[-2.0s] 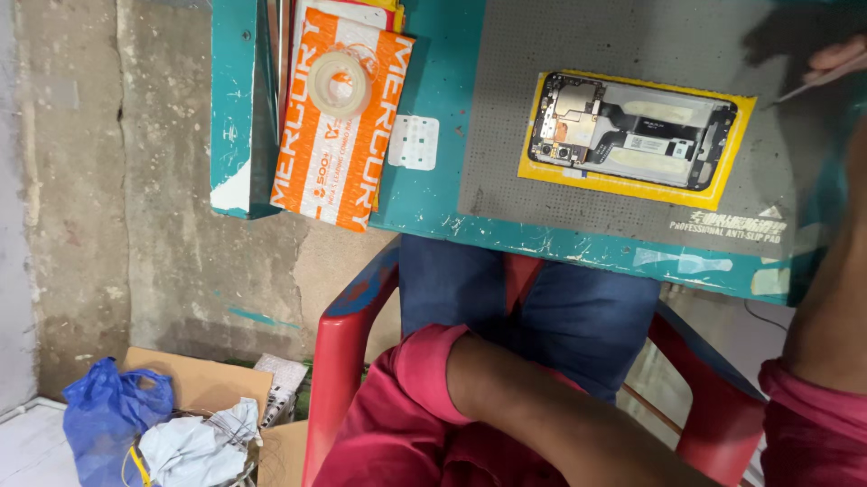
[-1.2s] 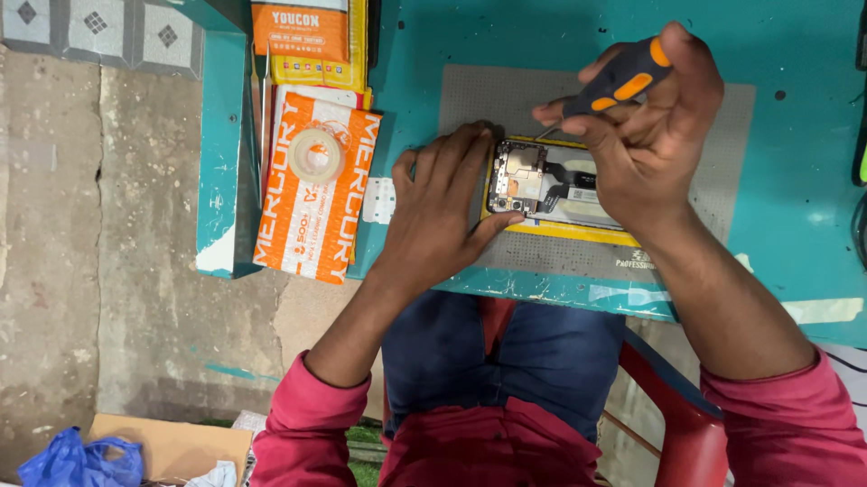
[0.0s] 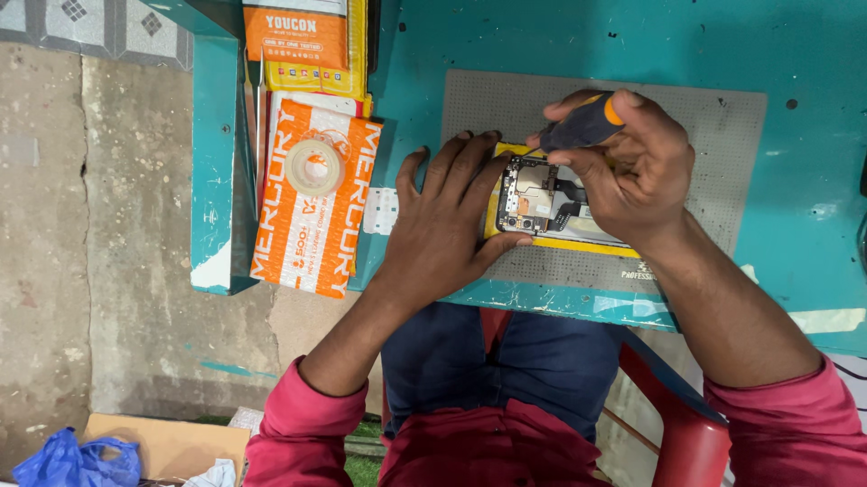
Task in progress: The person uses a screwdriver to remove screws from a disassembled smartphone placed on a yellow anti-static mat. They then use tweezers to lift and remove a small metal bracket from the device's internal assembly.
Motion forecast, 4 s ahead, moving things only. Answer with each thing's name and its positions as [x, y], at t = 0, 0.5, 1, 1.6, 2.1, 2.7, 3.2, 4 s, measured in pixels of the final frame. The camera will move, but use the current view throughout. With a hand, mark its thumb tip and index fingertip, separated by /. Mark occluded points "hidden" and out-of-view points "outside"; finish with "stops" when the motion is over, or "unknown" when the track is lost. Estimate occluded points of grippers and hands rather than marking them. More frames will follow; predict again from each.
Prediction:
black and orange screwdriver: [577, 129] [568, 135] [558, 138] [542, 134] [543, 143] [532, 147] [493, 220] [538, 145]
left hand: [531, 245]/[504, 155] [528, 244]/[503, 156] [528, 245]/[501, 158] [524, 244]/[500, 158] [522, 248]/[495, 167] [517, 244]/[498, 175] [494, 221]/[497, 178] [526, 251]/[498, 175]
right hand: [553, 150]/[613, 100] [550, 159]/[600, 106] [551, 148]/[579, 105] [544, 141]/[558, 96] [524, 176]/[554, 123] [537, 161]/[545, 110] [498, 204]/[484, 210] [536, 178]/[558, 117]

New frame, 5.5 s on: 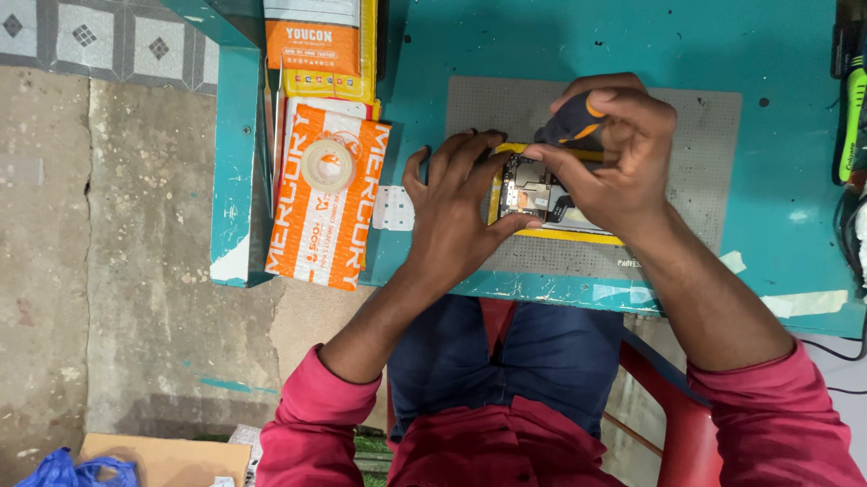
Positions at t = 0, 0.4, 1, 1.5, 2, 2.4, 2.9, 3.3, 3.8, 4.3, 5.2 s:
black and orange screwdriver: [564, 126] [559, 128] [556, 123] [554, 123] [540, 126] [535, 120] [545, 119] [546, 122] [554, 124] [544, 146] [538, 151]
right hand: [527, 146]/[597, 91] [524, 152]/[590, 101] [546, 154]/[574, 102] [536, 163]/[580, 102] [532, 150]/[550, 95] [527, 150]/[554, 93] [531, 154]/[570, 97] [529, 158]/[569, 103] [539, 153]/[583, 99] [530, 174]/[564, 119] [514, 190]/[554, 138]

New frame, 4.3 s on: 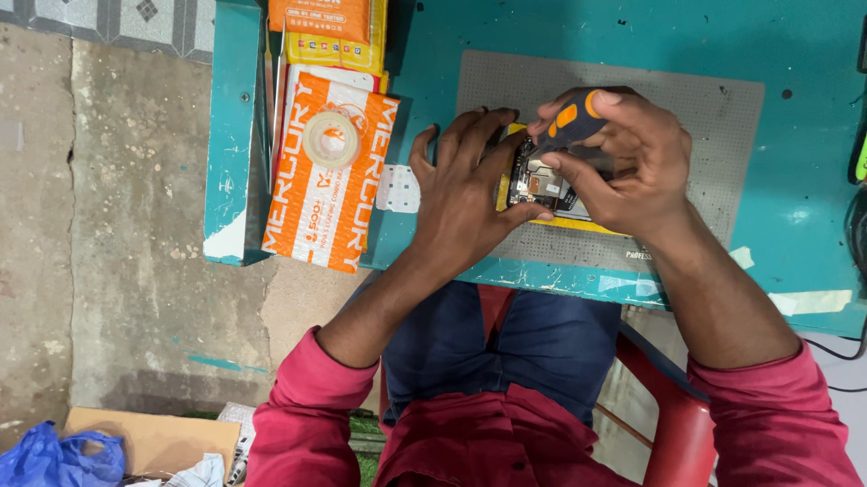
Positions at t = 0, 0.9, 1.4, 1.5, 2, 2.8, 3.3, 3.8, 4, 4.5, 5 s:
black and orange screwdriver: [566, 126] [559, 131] [560, 122] [560, 123] [549, 137] [562, 130] [564, 140] [560, 131] [563, 135] [569, 134] [558, 137]
right hand: [547, 156]/[594, 96] [529, 173]/[580, 117] [537, 150]/[582, 96] [552, 138]/[587, 92] [525, 178]/[568, 127] [542, 175]/[586, 117] [532, 163]/[590, 103] [546, 156]/[583, 100] [526, 177]/[585, 116] [531, 160]/[603, 98] [543, 160]/[578, 110]

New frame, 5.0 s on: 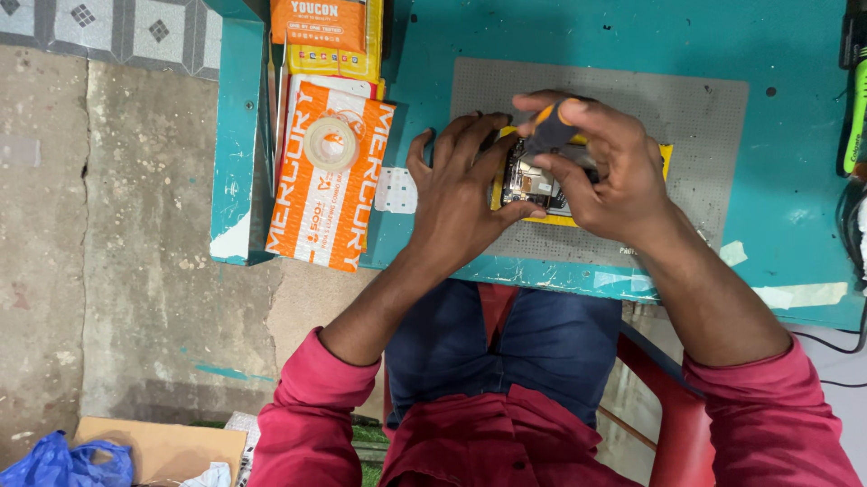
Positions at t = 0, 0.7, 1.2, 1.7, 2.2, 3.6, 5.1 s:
black and orange screwdriver: [547, 133] [556, 128] [554, 123] [558, 126] [553, 126] [573, 128] [546, 144]
right hand: [536, 157]/[563, 105] [519, 157]/[582, 96] [536, 154]/[569, 101] [533, 168]/[588, 111] [521, 156]/[577, 102] [547, 149]/[595, 95] [522, 166]/[556, 122]

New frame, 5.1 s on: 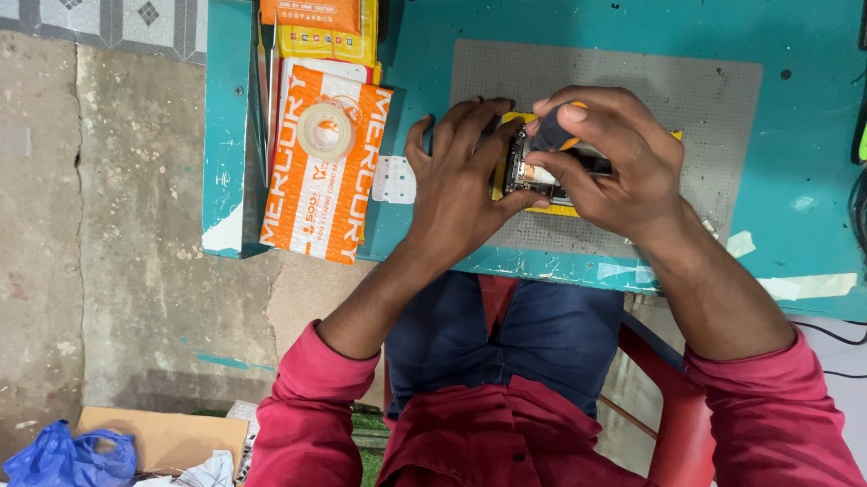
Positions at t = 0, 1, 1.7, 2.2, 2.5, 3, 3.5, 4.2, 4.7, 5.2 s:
left hand: [543, 208]/[515, 126] [541, 201]/[519, 130] [521, 163]/[523, 143] [521, 175]/[526, 143] [502, 172]/[525, 139] [497, 166]/[519, 136] [494, 159]/[516, 129] [502, 154]/[514, 124] [508, 157]/[513, 129] [511, 156]/[519, 121]
right hand: [525, 157]/[561, 110] [559, 145]/[556, 115] [540, 165]/[543, 121] [549, 172]/[555, 118] [541, 165]/[567, 106] [543, 171]/[554, 118] [542, 178]/[570, 130] [552, 158]/[575, 107] [524, 179]/[559, 122] [526, 150]/[577, 100]

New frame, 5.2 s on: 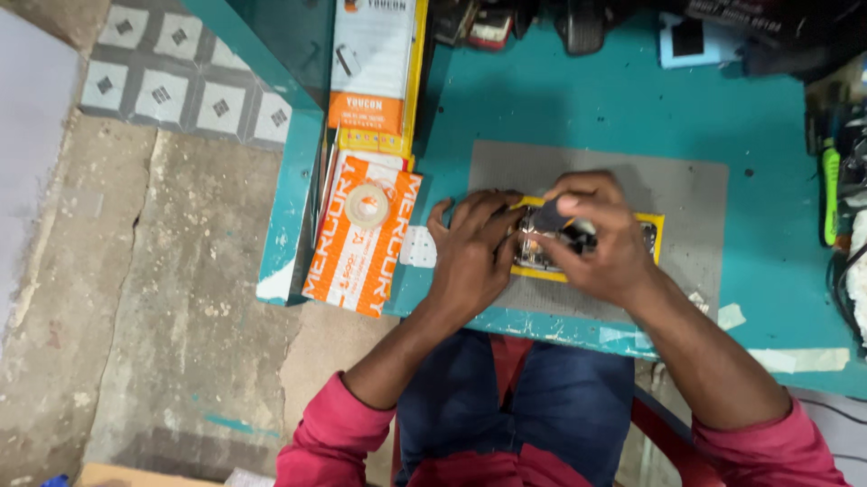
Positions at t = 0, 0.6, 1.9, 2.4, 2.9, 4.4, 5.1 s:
left hand: [517, 238]/[522, 211] [511, 236]/[518, 215] [503, 235]/[518, 220] [499, 235]/[515, 215] stops
right hand: [529, 232]/[563, 197] [543, 240]/[555, 201] [544, 239]/[567, 200] [530, 236]/[574, 189] [544, 234]/[557, 186] [528, 252]/[555, 201] [515, 264]/[543, 216]

